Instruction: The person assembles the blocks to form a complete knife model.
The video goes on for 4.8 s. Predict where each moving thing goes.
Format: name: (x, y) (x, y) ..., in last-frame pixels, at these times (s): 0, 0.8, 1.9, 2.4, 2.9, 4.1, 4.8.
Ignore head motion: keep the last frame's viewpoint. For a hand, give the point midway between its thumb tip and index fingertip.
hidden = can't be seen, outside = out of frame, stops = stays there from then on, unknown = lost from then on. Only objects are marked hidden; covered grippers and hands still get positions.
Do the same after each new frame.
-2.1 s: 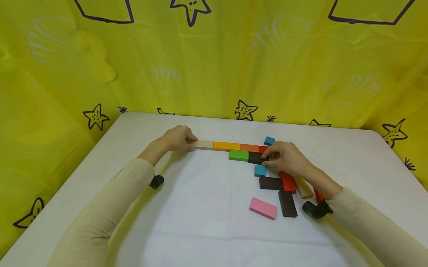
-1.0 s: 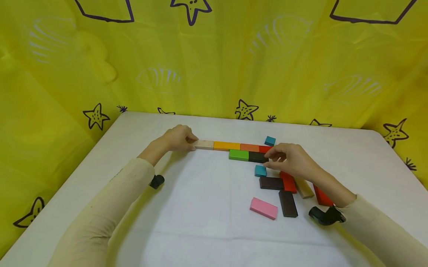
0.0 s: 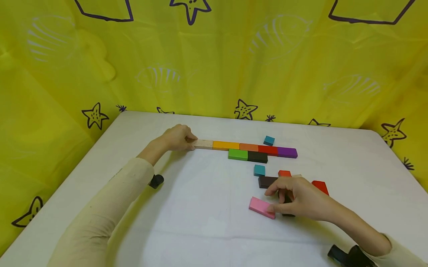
pink block: (263, 208) (262, 207) (253, 186) (245, 172) (243, 170) (266, 171) (259, 168)
dark brown block: (270, 182) (270, 182) (270, 182) (270, 182) (270, 182) (292, 190) (291, 188)
bright red block: (285, 174) (285, 174) (285, 174) (285, 174) (285, 174) (318, 194) (314, 184)
natural wood block: (298, 177) (298, 177) hidden hidden hidden (323, 198) (320, 197)
deep red block: (320, 188) (320, 188) (320, 188) (320, 188) (320, 188) (337, 206) hidden
right hand: (272, 205) (270, 212) (261, 190) (252, 176) (249, 173) (273, 175) (266, 171)

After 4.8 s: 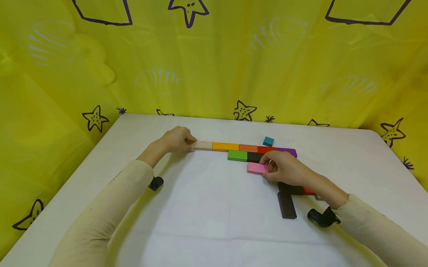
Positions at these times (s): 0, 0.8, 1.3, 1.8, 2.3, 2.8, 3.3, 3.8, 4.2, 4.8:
dark brown block: (291, 189) (291, 189) (291, 189) (291, 189) (291, 189) (291, 186) (291, 186) (291, 184) (283, 180) (269, 173)
right hand: (265, 172) (265, 171) (265, 170) (273, 171) (288, 181) (298, 189) (300, 190) (302, 189) (294, 183) (279, 176)

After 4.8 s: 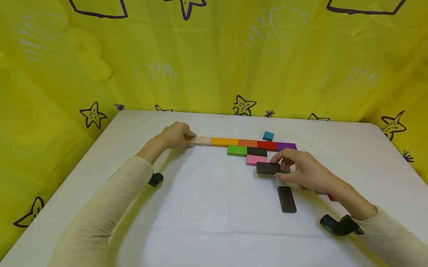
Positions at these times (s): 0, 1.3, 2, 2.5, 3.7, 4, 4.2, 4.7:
dark brown block: (269, 168) (237, 158) stops
right hand: (278, 171) (246, 160) (241, 159) (238, 162) (250, 160) (262, 166) (268, 170) (278, 181)

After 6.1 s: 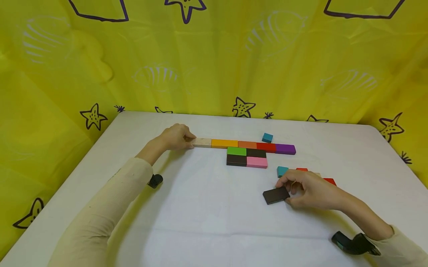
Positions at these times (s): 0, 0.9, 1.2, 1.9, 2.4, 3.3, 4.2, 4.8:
dark brown block: (276, 195) (264, 185) (256, 180) (242, 174) (238, 172) stops
left hand: (197, 144) (197, 143) (197, 143) (197, 144) (197, 144) (197, 144) (203, 136) (240, 157)
right hand: (287, 196) (275, 187) (267, 182) (251, 178) (247, 175) (245, 173) (266, 173) (297, 178)

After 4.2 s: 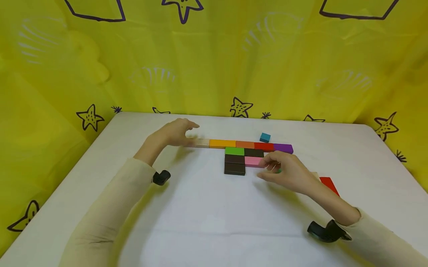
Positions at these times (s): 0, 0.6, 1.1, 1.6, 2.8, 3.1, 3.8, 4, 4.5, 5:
bright red block: (301, 175) (301, 175) (302, 176) (302, 176) (299, 180) (294, 175) (267, 173) (262, 174) (257, 172) (256, 170)
left hand: (201, 136) (238, 156) (245, 166) (241, 167) stops
right hand: (263, 173) (294, 177) (304, 183) (304, 182) (306, 186) (301, 180) (276, 178) (271, 177) (266, 175) (264, 174)

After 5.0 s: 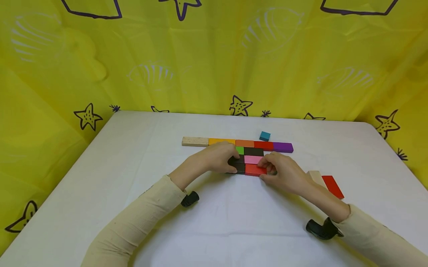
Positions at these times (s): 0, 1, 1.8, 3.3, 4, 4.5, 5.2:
natural wood block: (316, 179) (316, 179) (316, 179) (313, 184) (309, 183) (301, 170) (287, 161)
right hand: (264, 173) (281, 175) (312, 180) (316, 187) (320, 187) (310, 174) (296, 165)

